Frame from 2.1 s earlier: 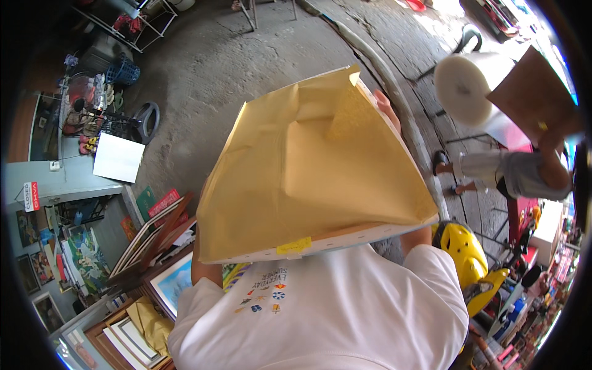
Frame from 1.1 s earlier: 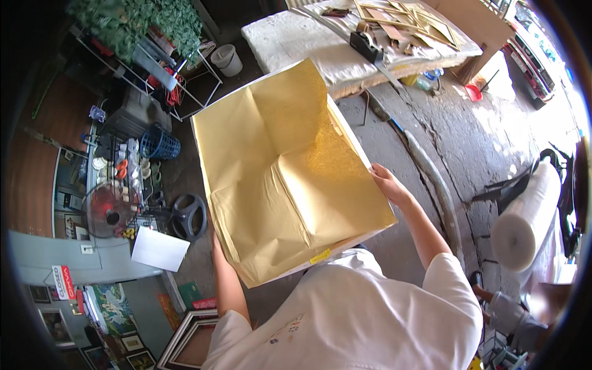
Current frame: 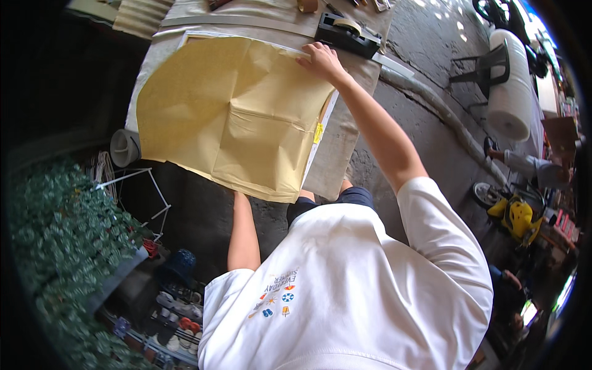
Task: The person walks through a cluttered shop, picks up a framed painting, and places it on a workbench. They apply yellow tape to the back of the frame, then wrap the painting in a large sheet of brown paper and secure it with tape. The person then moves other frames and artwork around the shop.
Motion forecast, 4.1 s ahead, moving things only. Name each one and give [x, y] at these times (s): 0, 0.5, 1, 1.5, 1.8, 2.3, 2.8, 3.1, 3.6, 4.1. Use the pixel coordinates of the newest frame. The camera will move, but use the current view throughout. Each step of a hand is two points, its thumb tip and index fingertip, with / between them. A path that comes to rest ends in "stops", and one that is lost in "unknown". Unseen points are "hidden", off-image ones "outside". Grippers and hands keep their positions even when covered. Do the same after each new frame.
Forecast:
large brown paper sheet: [233, 111] [232, 116] [236, 113] [239, 124] [246, 139] [244, 145] [336, 171] [360, 191] [353, 161] [362, 163]
right hand: [299, 60]/[307, 50] [323, 170]/[323, 169] [297, 200]/[296, 192] [287, 205]/[300, 191] [295, 198]/[297, 193] [298, 196]/[299, 192] [297, 193]/[299, 188] [297, 192]/[300, 188] [298, 195]/[296, 196] [325, 200]/[321, 195]

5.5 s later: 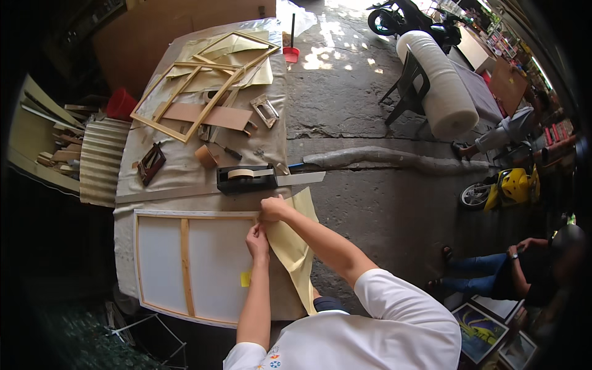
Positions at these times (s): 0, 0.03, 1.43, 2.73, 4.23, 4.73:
large brown paper sheet: [294, 248] [295, 247] [379, 310] [390, 264] [421, 124] [371, 89]
left hand: [263, 226]/[263, 222] [263, 228]/[261, 223] [296, 294]/[298, 290] [339, 228]/[337, 241] [365, 99]/[362, 99] [317, 64]/[319, 67]
right hand: [260, 218]/[266, 211] [262, 219]/[267, 212] [463, 300]/[461, 294] [453, 276]/[428, 271] [463, 120]/[462, 122] [414, 88]/[411, 88]

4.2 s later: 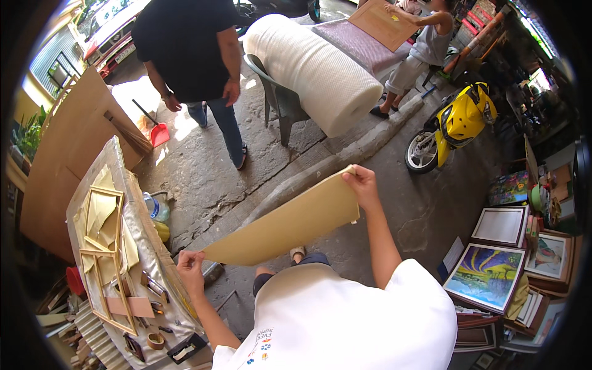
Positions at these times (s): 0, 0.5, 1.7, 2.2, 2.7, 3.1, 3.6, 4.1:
large brown paper sheet: [282, 225] [211, 205] [114, 101] [87, 153] [102, 188] stops
small light wooden frame: [102, 222] [102, 222] [102, 216] [93, 213] [89, 213] [102, 218] stops
left hand: [202, 254]/[200, 257] [146, 235]/[149, 235] [121, 191]/[118, 197] [106, 193]/[106, 197] [97, 194]/[97, 199] [115, 189]/[112, 196] [150, 213]/[153, 221] [242, 244]/[247, 246]
right hand: [342, 175]/[343, 177] [253, 165]/[251, 166] [117, 83]/[116, 82] [98, 147]/[89, 154] [118, 195]/[112, 201] [133, 166]/[131, 171] [142, 191]/[143, 192] [194, 237]/[196, 239]

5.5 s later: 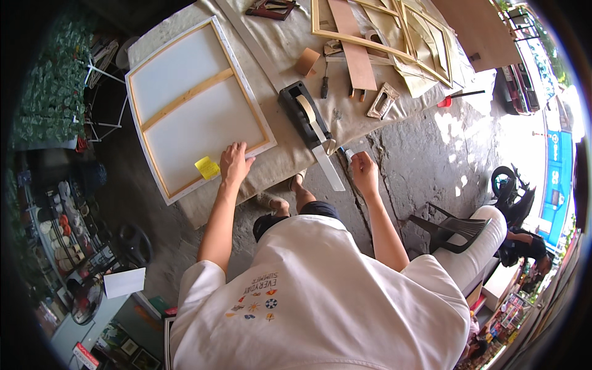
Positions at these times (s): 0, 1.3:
left hand: [250, 157]/[244, 145] [257, 177]/[249, 170]
right hand: [355, 156]/[355, 158] [321, 156]/[330, 135]

